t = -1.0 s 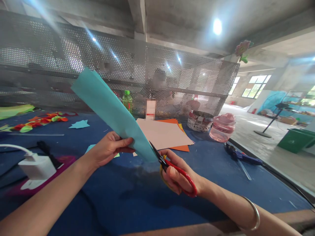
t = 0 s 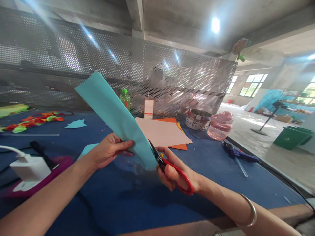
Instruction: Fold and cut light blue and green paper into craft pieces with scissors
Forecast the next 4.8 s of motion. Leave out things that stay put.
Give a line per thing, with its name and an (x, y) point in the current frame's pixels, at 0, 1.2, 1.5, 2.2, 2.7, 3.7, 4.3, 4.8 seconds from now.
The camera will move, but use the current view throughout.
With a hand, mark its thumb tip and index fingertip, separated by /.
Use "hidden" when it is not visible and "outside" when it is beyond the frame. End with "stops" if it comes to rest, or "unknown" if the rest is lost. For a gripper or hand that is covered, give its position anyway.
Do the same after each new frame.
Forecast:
light blue paper strip: (118, 119) (123, 123) (126, 125) (127, 127) (127, 128) (130, 131) (133, 135) (133, 135)
left hand: (135, 143)/(138, 141) (139, 146)/(142, 145) (140, 147)/(142, 145) (141, 150)/(144, 147) (143, 150)/(145, 149) (131, 137)/(132, 132) (134, 139)/(136, 135) (135, 139)/(135, 134)
right hand: (167, 169)/(153, 155) (167, 167)/(155, 153) (167, 167)/(155, 151) (167, 167)/(156, 149) (168, 165)/(155, 152) (162, 172)/(153, 156) (163, 173)/(154, 154) (162, 177)/(154, 153)

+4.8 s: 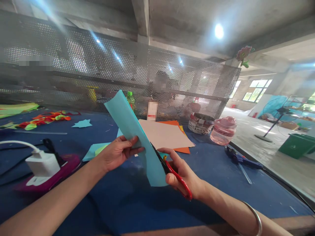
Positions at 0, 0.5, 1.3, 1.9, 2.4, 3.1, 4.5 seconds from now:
red and yellow handled scissors: (169, 170) (170, 169) (170, 167) (172, 167) (172, 166) (169, 164) (164, 163)
light blue paper strip: (138, 136) (140, 138) (141, 138) (147, 142) (147, 142) (145, 141) (143, 142)
left hand: (140, 140)/(141, 135) (142, 141)/(144, 137) (142, 141)/(144, 137) (146, 143)/(148, 140) (146, 142)/(149, 139) (144, 140)/(147, 138) (141, 138)/(145, 138)
right hand: (167, 178)/(158, 155) (167, 178)/(159, 150) (170, 177)/(159, 153) (172, 173)/(160, 151) (170, 169)/(161, 152) (160, 171)/(163, 152) (166, 166)/(162, 181)

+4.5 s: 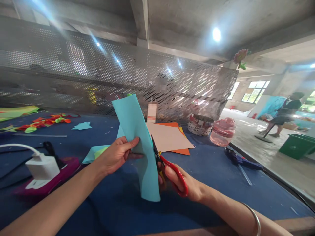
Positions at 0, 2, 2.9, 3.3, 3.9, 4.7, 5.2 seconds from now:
red and yellow handled scissors: (164, 165) (154, 155) (154, 155) (154, 156) (154, 156) (157, 155) (156, 153)
light blue paper strip: (143, 144) (137, 148) (138, 149) (138, 149) (138, 149) (141, 154) (142, 155)
left hand: (141, 140)/(144, 140) (132, 136)/(136, 132) (133, 136)/(136, 132) (133, 135)/(136, 132) (133, 136)/(137, 132) (138, 139)/(142, 135) (137, 139)/(141, 136)
right hand: (166, 167)/(162, 183) (154, 152)/(146, 169) (154, 154)/(150, 167) (151, 155)/(153, 167) (150, 157)/(151, 166) (156, 154)/(152, 168) (152, 155)/(156, 166)

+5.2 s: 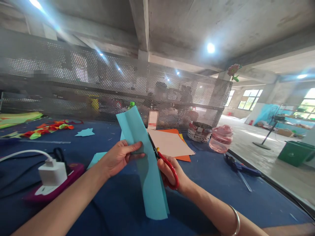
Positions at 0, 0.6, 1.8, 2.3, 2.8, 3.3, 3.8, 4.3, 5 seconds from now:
red and yellow handled scissors: (161, 159) (163, 159) (160, 163) (160, 164) (160, 165) (160, 165) (160, 166) (161, 164) (161, 163)
light blue paper strip: (147, 161) (148, 164) (146, 172) (145, 177) (147, 178) (148, 178) (147, 180) stops
left hand: (143, 145)/(146, 142) (146, 147)/(150, 143) (133, 138)/(135, 134) (136, 140)/(137, 136) (138, 141)/(140, 137) (138, 141)/(140, 138) (141, 143)/(142, 139) (144, 145)/(145, 142) (142, 145)/(146, 141)
right hand: (159, 160)/(160, 171) (160, 158)/(158, 169) (152, 163)/(162, 171) unknown

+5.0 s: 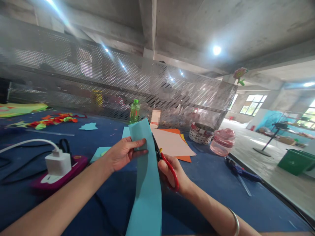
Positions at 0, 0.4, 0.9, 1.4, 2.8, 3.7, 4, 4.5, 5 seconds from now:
red and yellow handled scissors: (163, 161) (164, 160) (165, 160) (165, 160) (167, 158) (167, 157) (167, 155) (168, 155) (175, 147)
left hand: (145, 142)/(149, 139) (149, 145)/(152, 141) (150, 144)/(153, 141) (152, 147)/(153, 143) (154, 150)/(157, 148) (155, 151)/(157, 149) (155, 152)/(157, 150) stops
right hand: (159, 162)/(160, 170) (163, 161)/(159, 169) (159, 159)/(161, 168) (163, 159)/(160, 168) (163, 157)/(161, 166) (164, 154)/(162, 165) (163, 154)/(164, 164) (164, 154)/(164, 164) (169, 142)/(171, 155)

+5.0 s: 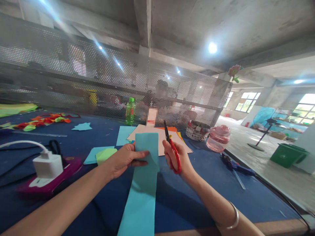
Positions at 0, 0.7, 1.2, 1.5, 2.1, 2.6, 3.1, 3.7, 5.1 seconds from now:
red and yellow handled scissors: (171, 145) (169, 157) (173, 155) (176, 154) stops
light blue paper strip: (145, 182) (145, 176) (149, 158) (148, 154) (157, 150) (162, 143) (157, 154) (152, 150) (134, 140)
light blue paper strip: hidden hidden hidden hidden (136, 143) (107, 127) (95, 142) (91, 146) (91, 146)
left hand: (151, 152)/(153, 150) (140, 141)/(140, 138) (142, 139)/(139, 140) (145, 141)/(140, 141) (151, 152)/(150, 154) (108, 129)/(113, 133) (109, 135)/(109, 133) (146, 146)/(148, 140) (115, 124)/(116, 122)
right hand: (165, 140)/(167, 153) (162, 158)/(157, 152) (159, 151)/(159, 156) (159, 154)/(159, 147) (160, 148)/(160, 152) (167, 143)/(166, 146) (161, 147)/(161, 151) (153, 157)/(149, 161) (154, 159)/(159, 164)

